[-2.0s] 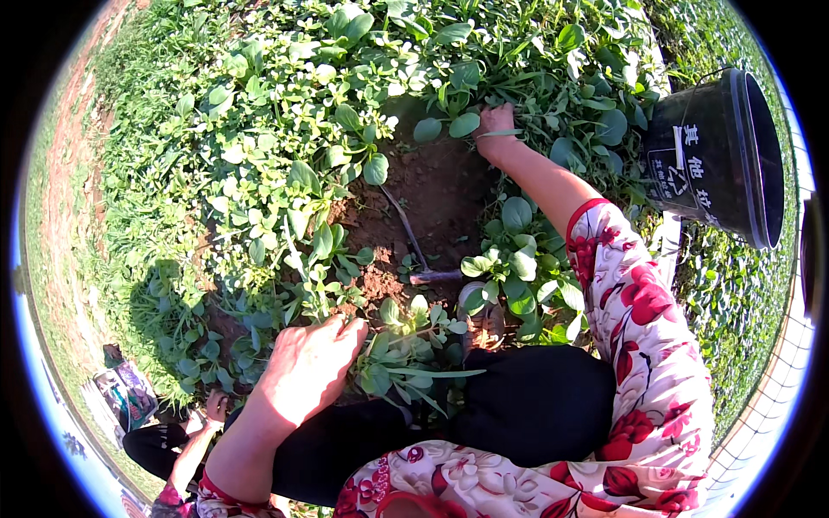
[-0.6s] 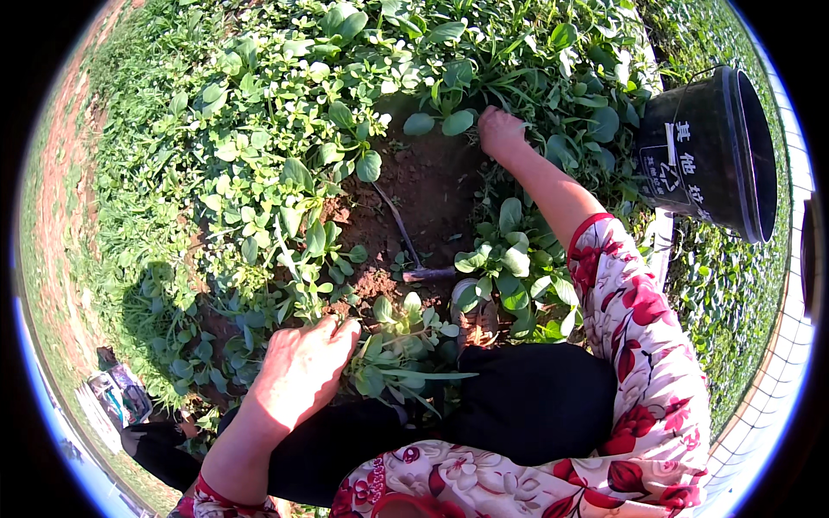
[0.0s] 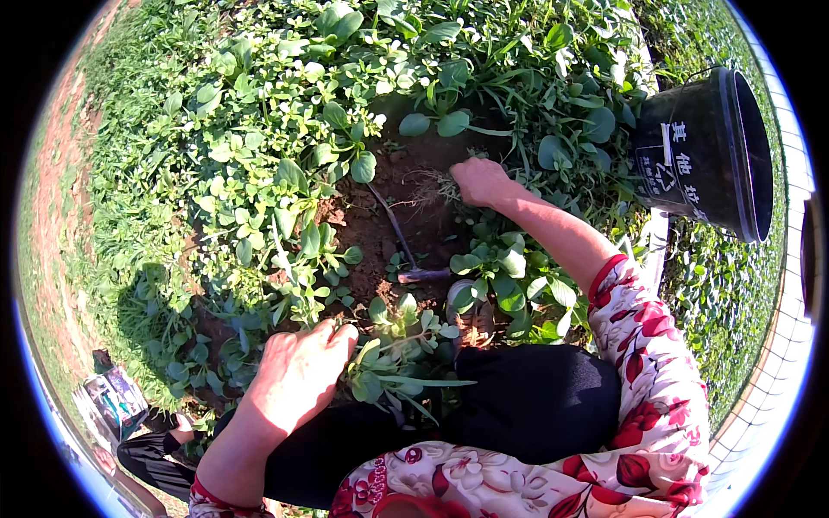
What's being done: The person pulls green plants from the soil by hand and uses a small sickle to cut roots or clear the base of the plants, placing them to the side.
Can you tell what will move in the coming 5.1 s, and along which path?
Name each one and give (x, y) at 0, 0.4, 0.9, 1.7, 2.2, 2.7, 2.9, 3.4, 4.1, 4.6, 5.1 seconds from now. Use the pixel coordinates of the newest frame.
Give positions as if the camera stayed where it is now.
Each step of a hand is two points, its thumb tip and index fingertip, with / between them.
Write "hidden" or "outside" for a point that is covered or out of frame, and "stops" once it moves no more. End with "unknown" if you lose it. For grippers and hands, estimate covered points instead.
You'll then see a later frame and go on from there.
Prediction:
bunch of leafy green weeds: (370, 366) (370, 361) (374, 360) (376, 361) (374, 361) (373, 357) (375, 361) (379, 355) (383, 353) (372, 357) (377, 359)
bunch of grassy weeds with brown roots: (453, 189) (476, 140) (479, 136) (501, 137) (468, 167) (510, 132) (511, 126) (503, 126) (486, 95) (503, 120) (413, 263)
left hand: (327, 362)/(340, 344) (328, 359)/(341, 339) (328, 357)/(343, 337) (332, 356)/(346, 339) (333, 356)/(346, 338) (328, 356)/(343, 337) (332, 359)/(348, 340) (334, 354)/(349, 336) (340, 353)/(357, 332) (328, 356)/(343, 337) (336, 356)/(346, 342)
right hand: (468, 180)/(463, 173) (469, 131)/(470, 129) (474, 128)/(474, 124) (493, 120)/(497, 120) (475, 161)/(475, 157) (513, 121)/(512, 117) (513, 120)/(511, 115) (492, 136)/(492, 135) (465, 95)/(468, 95) (485, 131)/(484, 131) (420, 255)/(422, 243)

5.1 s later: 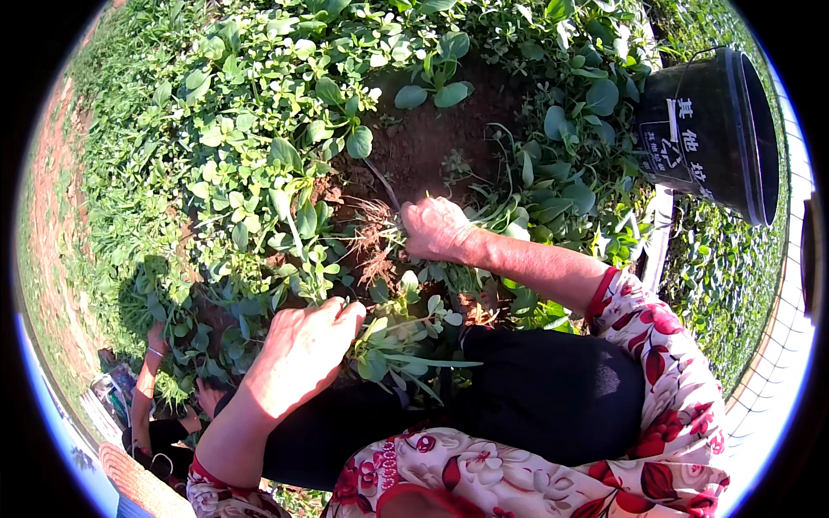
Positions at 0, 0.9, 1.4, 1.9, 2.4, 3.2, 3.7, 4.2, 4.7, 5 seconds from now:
bunch of leafy green weeds: (378, 342) (373, 344) (374, 346) (374, 343) (378, 342) (376, 346) (366, 310) (348, 173) (424, 176) (750, 100)
bunch of grassy weeds with brown roots: (412, 241) (490, 196) (492, 188) (494, 122) (480, 142) (505, 142) (515, 122) (401, 184) (481, 125) hidden
left hand: (336, 341)/(345, 325) (330, 340)/(340, 327) (334, 341)/(343, 324) (331, 339)/(343, 319) (335, 338)/(351, 314) (333, 337)/(349, 318) (350, 320)/(354, 297) (400, 218)/(377, 188) (474, 295)/(467, 212) (410, 303)/(395, 233)
right hand: (419, 231)/(421, 219) (493, 199)/(492, 185) (490, 204)/(493, 192) (472, 139)/(465, 141) (491, 152)/(493, 138) (510, 146)/(518, 128) (505, 138)/(500, 131) (383, 220)/(364, 181) (454, 141)/(441, 138) unknown

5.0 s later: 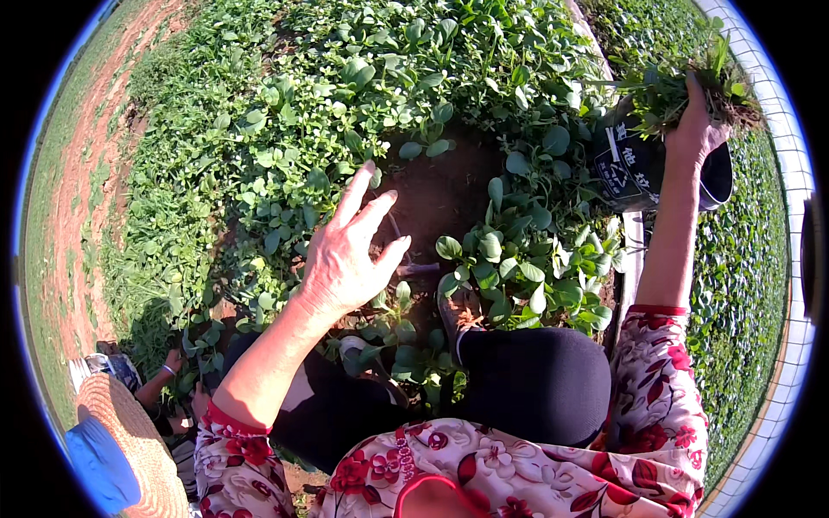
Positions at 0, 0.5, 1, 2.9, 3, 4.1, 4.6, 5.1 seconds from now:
left hand: (402, 244)/(396, 194) (373, 337)/(377, 299) (413, 378)/(417, 343) (371, 337)/(368, 314) (369, 337)/(367, 315) (331, 320)/(340, 274) (325, 311)/(318, 266) (332, 301)/(326, 264)
right hand: (696, 76)/(708, 78) (633, 60)/(633, 61) (380, 176)/(382, 175) (353, 196)/(354, 196) (353, 196)/(354, 196) (333, 200)/(319, 194) (332, 202)/(331, 194) (327, 193)/(329, 189)

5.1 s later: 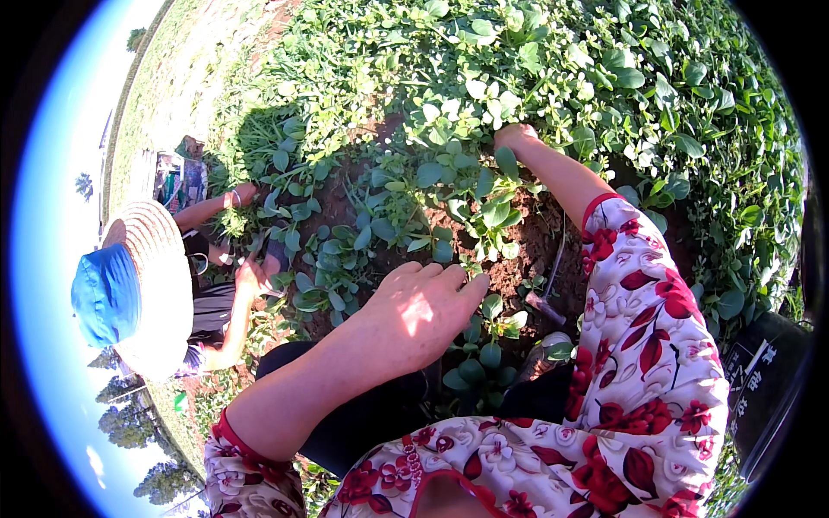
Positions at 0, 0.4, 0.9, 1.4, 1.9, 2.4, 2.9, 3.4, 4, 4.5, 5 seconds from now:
small handful of weeds with thin roots: hidden (516, 156) (499, 173) (509, 156) (490, 185) (495, 179) (474, 159) (481, 194) (478, 141) (490, 186) (494, 140)
left hand: (454, 323)/(476, 280) (456, 327)/(477, 285) (450, 338)/(482, 296) (449, 348)/(485, 301) (455, 355)/(487, 308) (454, 350)/(484, 307) (463, 357)/(481, 325) (461, 360)/(493, 314) (482, 359)/(505, 322) (480, 364)/(500, 329) (484, 363)/(496, 338)
right hand: (501, 154)/(504, 150) (506, 169)/(510, 164) (488, 179)/(484, 174) (493, 170)/(495, 169) (476, 196)/(477, 191) (488, 195)/(487, 191) (460, 168)/(458, 160) (471, 201)/(477, 202) (469, 149)/(474, 147) (482, 193)/(487, 195) (488, 142)/(487, 133)

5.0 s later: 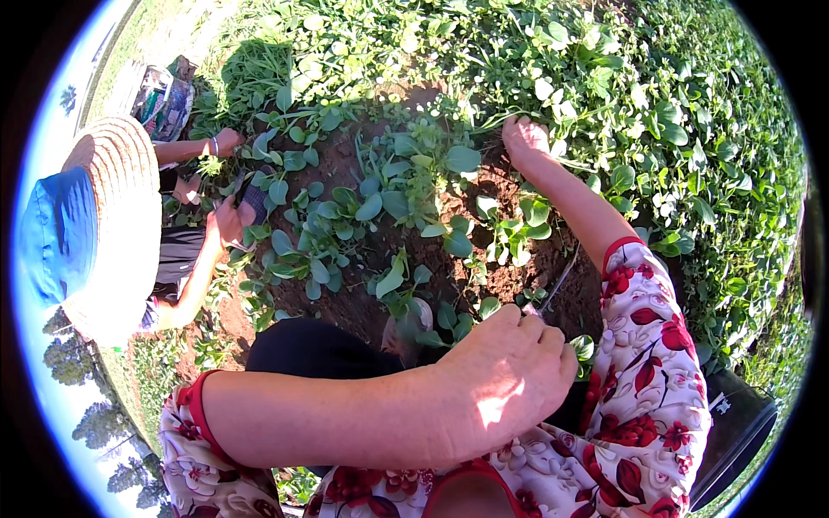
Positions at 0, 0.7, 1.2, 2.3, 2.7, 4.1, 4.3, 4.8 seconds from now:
small handful of weeds with thin roots: (521, 140) (530, 132) (502, 172) (536, 146) (561, 134) (537, 103) (536, 115) (531, 114)
left hand: (527, 388)/(541, 363) (512, 388)/(557, 346) (520, 395)/(556, 355) (526, 388)/(561, 352) (518, 384)/(557, 343) (518, 376)/(557, 336) stops
right hand: (515, 140)/(515, 131) (521, 131)/(520, 125) (508, 178)/(505, 171) (540, 151)/(537, 146) (558, 139)/(557, 132) (538, 108)/(537, 102) (535, 122)/(534, 115) (538, 119)/(538, 109)

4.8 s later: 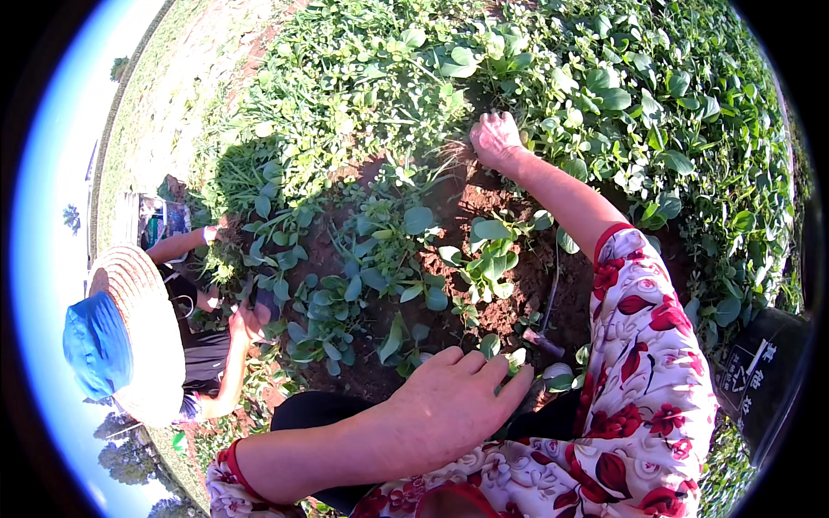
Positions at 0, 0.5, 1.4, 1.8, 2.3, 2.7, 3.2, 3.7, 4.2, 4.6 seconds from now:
small handful of weeds with thin roots: (477, 146) (486, 115) (468, 148) (470, 141) (458, 157) (466, 134) (472, 155) (495, 120) (485, 138) (487, 128)
left hand: (479, 411)/(518, 367) (484, 401)/(521, 356) (480, 403)/(517, 360) (482, 402)/(518, 359) (489, 403)/(524, 359) (487, 400)/(523, 357) (484, 398)/(521, 357) (481, 400)/(519, 356) (489, 402)/(527, 358) (489, 396)/(524, 353)
right hand: (484, 149)/(483, 139) (490, 116)/(489, 112) (471, 149)/(470, 147) (473, 137)/(472, 133) (465, 155)/(460, 146) (467, 131)/(468, 126) (479, 159)/(479, 150) (500, 126)/(500, 123) (488, 136)/(485, 127) (490, 124)/(492, 118)

